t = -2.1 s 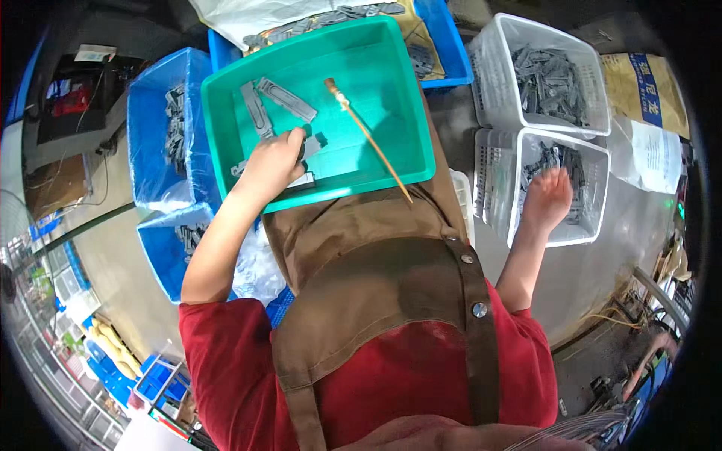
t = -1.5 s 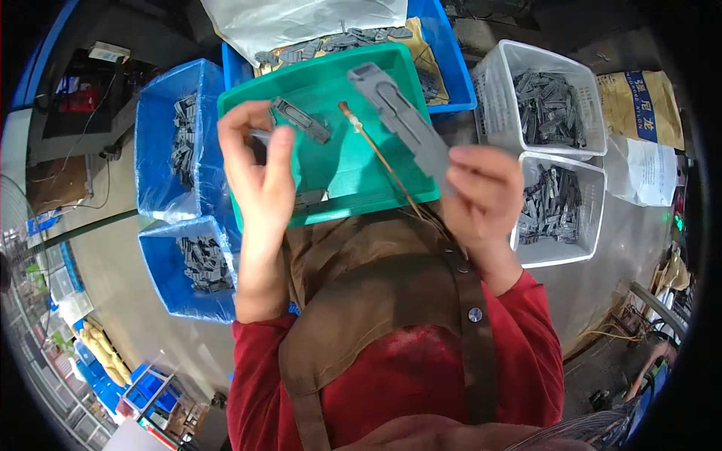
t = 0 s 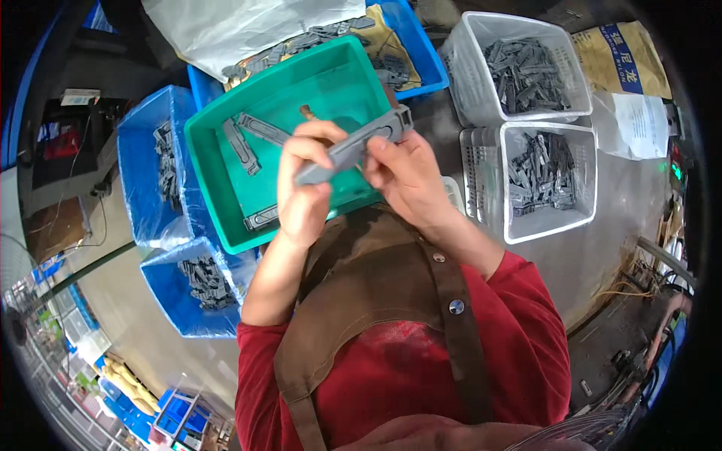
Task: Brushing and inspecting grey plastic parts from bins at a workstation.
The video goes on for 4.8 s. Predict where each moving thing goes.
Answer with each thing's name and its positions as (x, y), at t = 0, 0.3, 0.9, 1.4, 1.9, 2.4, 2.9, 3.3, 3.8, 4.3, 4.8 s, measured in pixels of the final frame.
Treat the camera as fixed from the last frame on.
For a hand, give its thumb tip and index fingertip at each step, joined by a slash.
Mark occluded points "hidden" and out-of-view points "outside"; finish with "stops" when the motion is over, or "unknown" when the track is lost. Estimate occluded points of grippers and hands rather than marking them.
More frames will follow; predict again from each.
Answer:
wooden-handled brush: (316, 122) (316, 122) (316, 122) (316, 122) (316, 122) (316, 122) (316, 122) (316, 122) (316, 122) (339, 170) (157, 216)
flat grey plastic strip: (352, 145) (564, 165) hidden hidden hidden hidden hidden hidden hidden hidden hidden
flat grey plastic strip: (241, 147) (237, 144) (265, 139) (290, 173) (283, 163) (331, 123) (527, 86) hidden hidden hidden hidden
flat grey plastic strip: (264, 130) (264, 130) (271, 130) (355, 131) (542, 136) hidden hidden hidden hidden hidden hidden
flat grey plastic strip: (263, 218) (263, 218) (263, 218) (263, 218) (263, 218) (263, 218) (285, 207) (304, 184) (443, 127) (458, 111) hidden
left hand: (326, 191)/(326, 155) (239, 140)/(216, 120) (279, 144)/(260, 118) (325, 148)/(303, 128) (241, 119)/(261, 117) (283, 114)/(285, 114) (283, 200)/(277, 188) (305, 189)/(301, 186) (373, 155)/(380, 133) (348, 162)/(336, 166) (183, 261)/(185, 254)
right hand: (377, 142)/(372, 145) (574, 180)/(564, 176) (449, 110)/(434, 100) (355, 160)/(341, 126) (542, 135)/(540, 117) (412, 165)/(400, 115) (538, 100)/(522, 98) (416, 143)/(405, 119) (453, 132)/(458, 115) (501, 120)/(490, 108) (426, 100)/(428, 78)

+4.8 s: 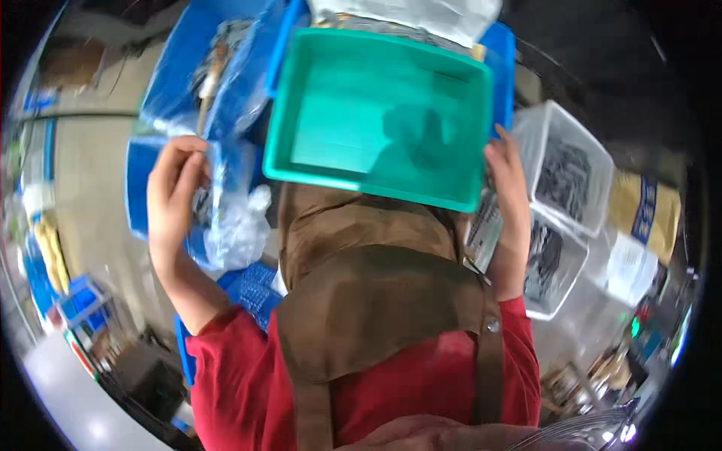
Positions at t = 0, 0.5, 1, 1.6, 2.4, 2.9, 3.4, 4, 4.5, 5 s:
green plastic tray: (380, 116) (514, 79) (416, 32) (366, 35) stops
bunch of grey plastic parts: hidden hidden hidden (425, 119) (429, 107) (362, 44) (337, 37) (337, 37) (337, 37) hidden
bunch of grey plastic parts: hidden hidden hidden hidden hidden hidden (432, 98) (419, 120) (439, 91) (353, 34)
left hand: (205, 157)/(212, 152) (286, 155)/(285, 155) (274, 132)/(276, 125) (369, 99)/(352, 104) (414, 89)/(422, 101) (324, 41)/(327, 47) (342, 111)/(332, 114) (395, 92)/(386, 102) (425, 87)/(434, 94) (323, 55)/(323, 50)
right hand: (494, 148)/(500, 132) (585, 162)/(587, 152) (491, 61)/(489, 63) (471, 106)/(476, 106) (450, 93)/(442, 100) (420, 24)/(420, 23) (450, 76)/(454, 64) (424, 93)/(432, 93) (444, 71)/(434, 74) (460, 57)/(462, 57)

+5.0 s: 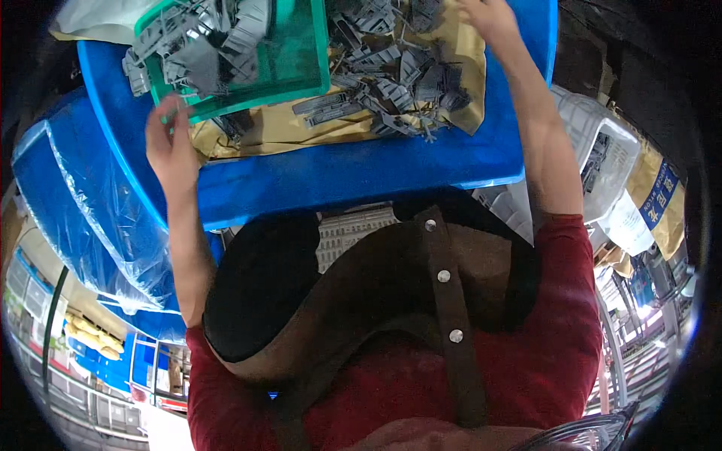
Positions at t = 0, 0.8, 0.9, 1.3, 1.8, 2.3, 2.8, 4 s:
bunch of grey plastic parts: (406, 88) (381, 113) (390, 113) (258, 55) (229, 63) (229, 63) (229, 63) hidden
bunch of grey plastic parts: hidden hidden hidden hidden (367, 46) (384, 96) (410, 104) (227, 62)
bunch of grey plastic parts: hidden hidden hidden hidden hidden hidden (353, 64) (372, 100)
left hand: (190, 116)/(185, 99) (382, 110)/(375, 90) (391, 115)/(380, 90) (221, 90)/(194, 61) (287, 127)/(287, 126) (353, 108)/(352, 103) (412, 116)/(408, 97) (362, 122)/(337, 84)
right hand: (454, 2)/outside (407, 99)/(404, 75) (423, 103)/(418, 73) (357, 14)/outside (363, 5)/outside (430, 34)/(430, 25) (403, 87)/(389, 54) (375, 100)/(381, 79)

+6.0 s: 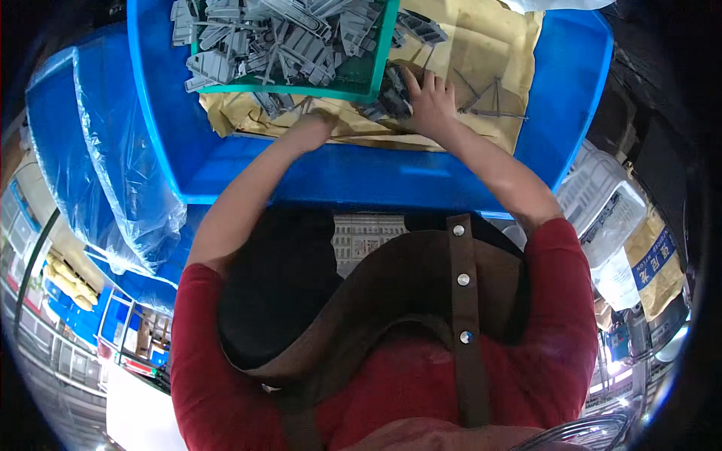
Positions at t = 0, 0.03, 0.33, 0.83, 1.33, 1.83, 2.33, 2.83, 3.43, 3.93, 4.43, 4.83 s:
green plastic tray: (293, 43) (293, 43) (293, 43) (293, 43) (293, 43) (293, 43) (293, 43) (347, 55) (597, 210) (434, 256) (423, 228) (402, 243)
wooden-handled brush: hidden hidden hidden hidden hidden hidden hidden hidden hidden (241, 170) (213, 161) (224, 156)
bunch of grey plastic parts: (393, 92) (392, 92) (416, 92) (298, 39) hidden hidden hidden hidden hidden hidden hidden hidden
grey plastic housing: hidden hidden hidden (338, 137) (233, 19) (233, 19) hidden hidden hidden hidden hidden hidden
grey plastic housing: hidden hidden hidden (412, 111) (418, 119) (457, 97) (339, 66) hidden hidden hidden hidden hidden
grey plastic housing: hidden hidden hidden hidden hidden (360, 125) (242, 43) hidden hidden hidden hidden hidden
left hand: (336, 138)/(338, 125) (339, 147)/(343, 122) (352, 120)/(368, 98) (321, 163)/(320, 137) (326, 144)/(329, 115) (349, 137)/(355, 111) (154, 87)/(149, 72) (180, 88)/(182, 71) (180, 217)/(183, 203) (254, 193)/(255, 191) (226, 205)/(241, 199) (230, 184)/(228, 173)
right hand: (406, 114)/(415, 68) (406, 116)/(412, 69) (431, 108)/(436, 72) (414, 66)/(400, 30) (431, 120)/(418, 95) (452, 114)/(444, 89) (393, 57)/(398, 34) (448, 93)/(448, 65) (605, 303)/(616, 274) (506, 326)/(516, 309) (502, 309)/(508, 293) (485, 325)/(495, 304)

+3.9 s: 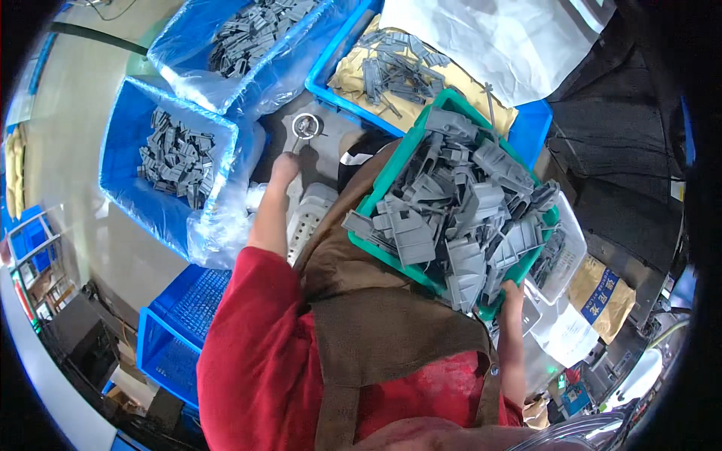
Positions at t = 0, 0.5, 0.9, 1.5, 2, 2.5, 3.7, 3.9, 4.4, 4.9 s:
green plastic tray: (453, 205) (443, 195) (435, 194) (463, 217) stops
wooden-handled brush: (298, 138) (348, 84) (327, 100) (576, 233) (561, 207) (481, 208) (433, 235) (506, 212) (497, 197) (540, 207)
grey plastic housing: (451, 124) (451, 124) (451, 124) (451, 124) (439, 113) (434, 184) (416, 178) (411, 186) (337, 132) hidden
left hand: (295, 160)/(293, 162) (329, 115)/(329, 126) (318, 119)/(314, 117) (493, 266)/(499, 248) (412, 115)/(421, 90) (384, 183)/(411, 166) (386, 198)/(392, 156) (374, 187)/(385, 156) (297, 139)/(293, 107) (372, 222)/(363, 181)
right hand: (504, 283)/(508, 270) (498, 269)/(500, 257) (493, 264)/(497, 248) (546, 239)/(530, 219) (536, 256)/(522, 239) (485, 276)/(486, 256) (468, 283)/(464, 266) (496, 271)/(496, 251) (497, 261)/(493, 243) (518, 266)/(513, 247)

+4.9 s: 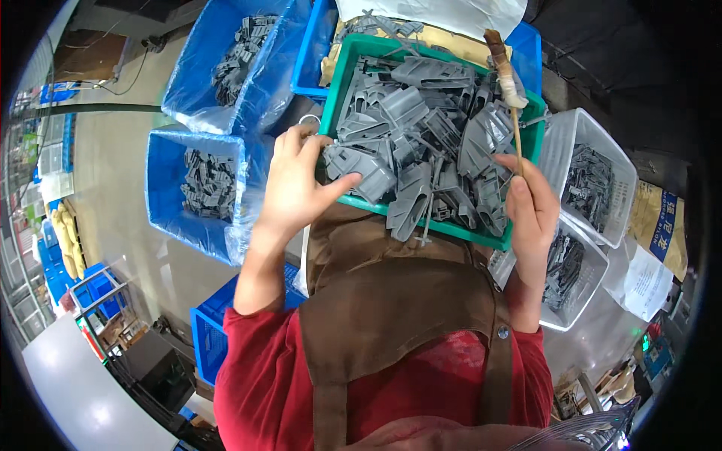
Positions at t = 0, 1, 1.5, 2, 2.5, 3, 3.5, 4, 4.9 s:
wooden-handled brush: (511, 99) (486, 75) (390, 183) (418, 132) (473, 99) (511, 107) (434, 152) (426, 159) (383, 194)
grey plastic housing: (361, 171) (405, 156) (327, 111) (331, 134) (247, 89) hidden hidden hidden hidden
grey plastic housing: (404, 108) (404, 108) (404, 108) (404, 108) (404, 108) (410, 116) (356, 155) (333, 154) (307, 168)
left hand: (350, 177)/(328, 142) (372, 129)/(413, 148) (285, 97)/(336, 98) (325, 111)/(362, 133) (230, 88)/(257, 76) (396, 120)/(392, 92) (333, 167)/(296, 142) (319, 176)/(276, 146) (298, 163)/(258, 151)
right hand: (516, 175)/(504, 157) (486, 163)/(482, 116) (465, 198)/(450, 179) (479, 174)/(473, 152) (520, 158)/(512, 135) (529, 169)/(520, 150) (482, 199)/(471, 182) (482, 194)/(474, 177) (460, 209)/(453, 194)

